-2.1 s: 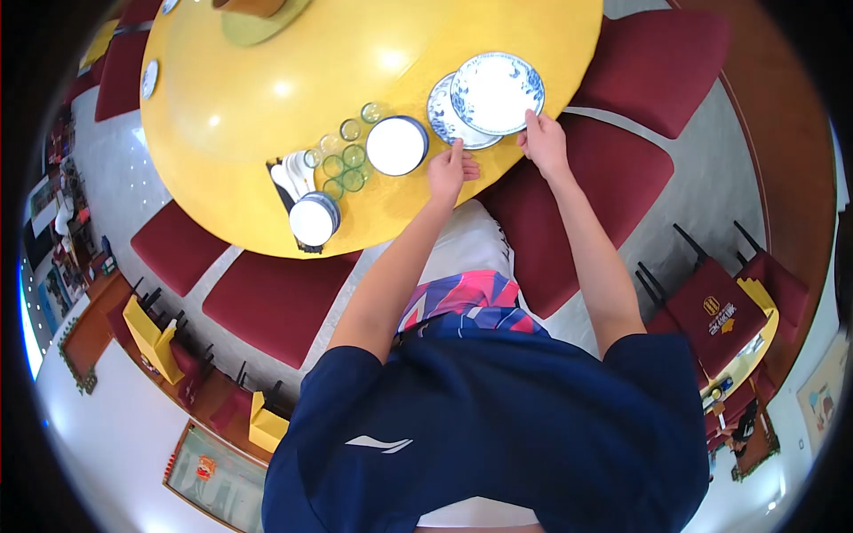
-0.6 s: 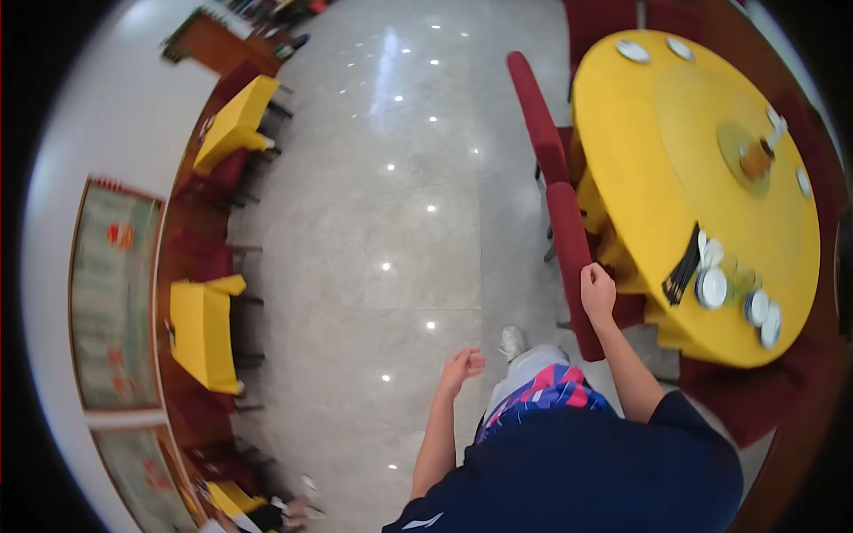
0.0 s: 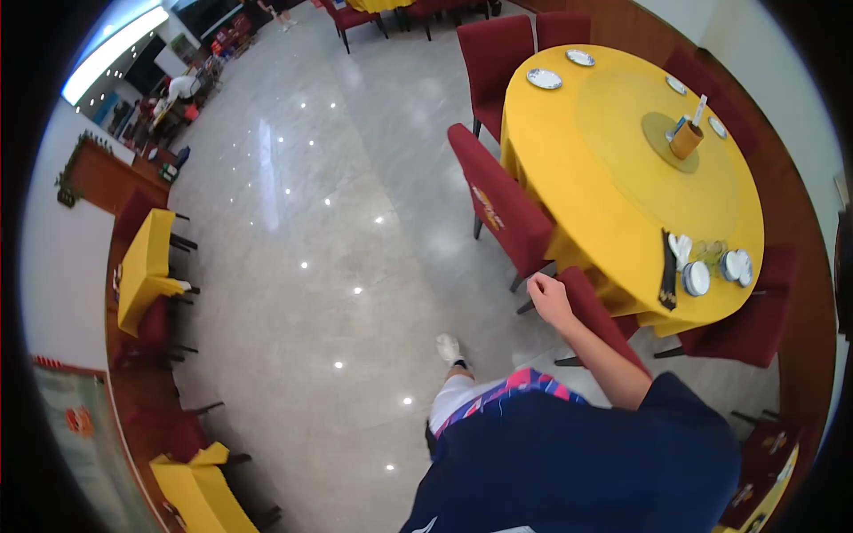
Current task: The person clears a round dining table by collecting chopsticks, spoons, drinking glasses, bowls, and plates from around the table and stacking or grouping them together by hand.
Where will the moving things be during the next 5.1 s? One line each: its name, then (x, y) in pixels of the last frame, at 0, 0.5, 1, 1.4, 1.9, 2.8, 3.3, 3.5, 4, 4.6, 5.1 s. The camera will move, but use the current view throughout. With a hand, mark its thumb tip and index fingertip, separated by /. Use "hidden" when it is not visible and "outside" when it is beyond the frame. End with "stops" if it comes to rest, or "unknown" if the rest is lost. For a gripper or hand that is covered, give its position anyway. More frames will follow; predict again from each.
blue-and-white floral plate: (544, 79) (544, 79) (544, 79) (544, 79) (544, 79) (523, 35) outside (534, 3) (571, 6) (605, 8) hidden
blue-and-white floral plate: (580, 57) (580, 57) (580, 57) (580, 57) (580, 57) (580, 57) (580, 57) (580, 57) (588, 59) outside (643, 15)
left hand: (424, 441)/(429, 439) (307, 261)/(315, 262) (288, 208)/(294, 209) (298, 172)/(304, 173) (393, 35)/(398, 38) (486, 7)/(490, 11) outside outside/(542, 2) outside/(579, 6) (615, 9)/(614, 13) (647, 21)/(646, 24)
right hand: (530, 283)/(532, 286) (437, 246)/(443, 251) (399, 147)/(401, 155) (403, 102)/(400, 107) (501, 77)/(495, 84) (516, 35)/(516, 40) outside (561, 23)/(557, 29) (578, 62)/(574, 65) (606, 3)/(602, 2) (643, 17)/(641, 19)

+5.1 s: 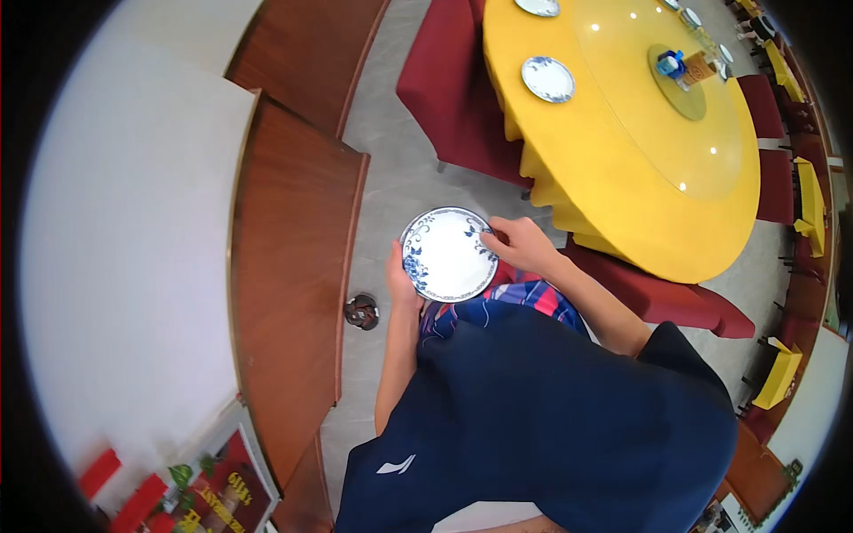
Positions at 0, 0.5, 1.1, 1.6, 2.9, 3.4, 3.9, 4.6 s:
blue-and-white floral plate: (449, 253) (341, 123) (377, 5) outside hidden hidden hidden hidden
blue-and-white floral plate: (548, 79) (548, 79) (552, 88) (556, 91) outside outside hidden hidden
blue-and-white floral plate: (537, 5) (537, 5) (537, 5) (537, 5) (541, 14) outside outside outside
left hand: (395, 242)/(419, 234) (316, 111)/(331, 106) outside outside outside outside outside outside
right hand: (486, 240)/(497, 239) (375, 112)/(381, 120) (550, 101)/(548, 109) (550, 105)/(550, 107) (545, 25)/(538, 36) outside outside unknown

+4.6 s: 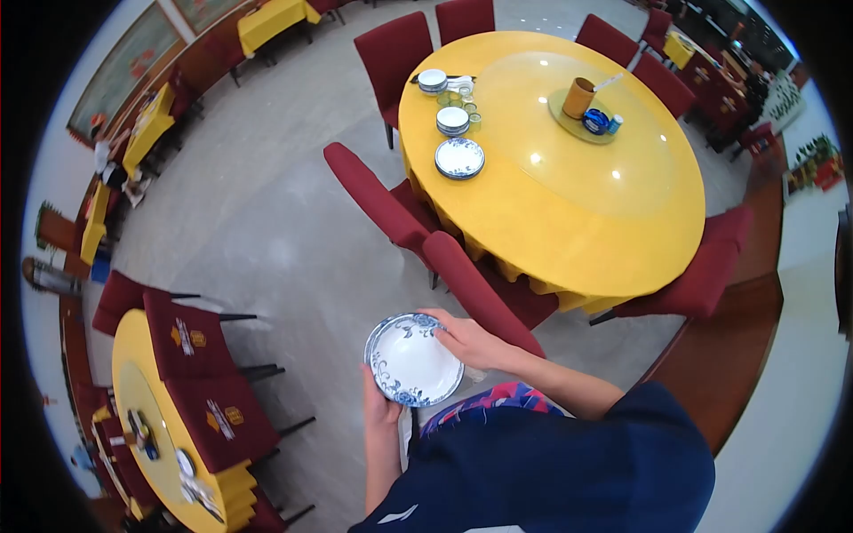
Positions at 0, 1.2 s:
blue-and-white floral plate: (414, 360) (335, 122)
left hand: (362, 361)/(388, 345) (332, 112)/(349, 116)
right hand: (439, 334)/(424, 315) (366, 127)/(377, 119)

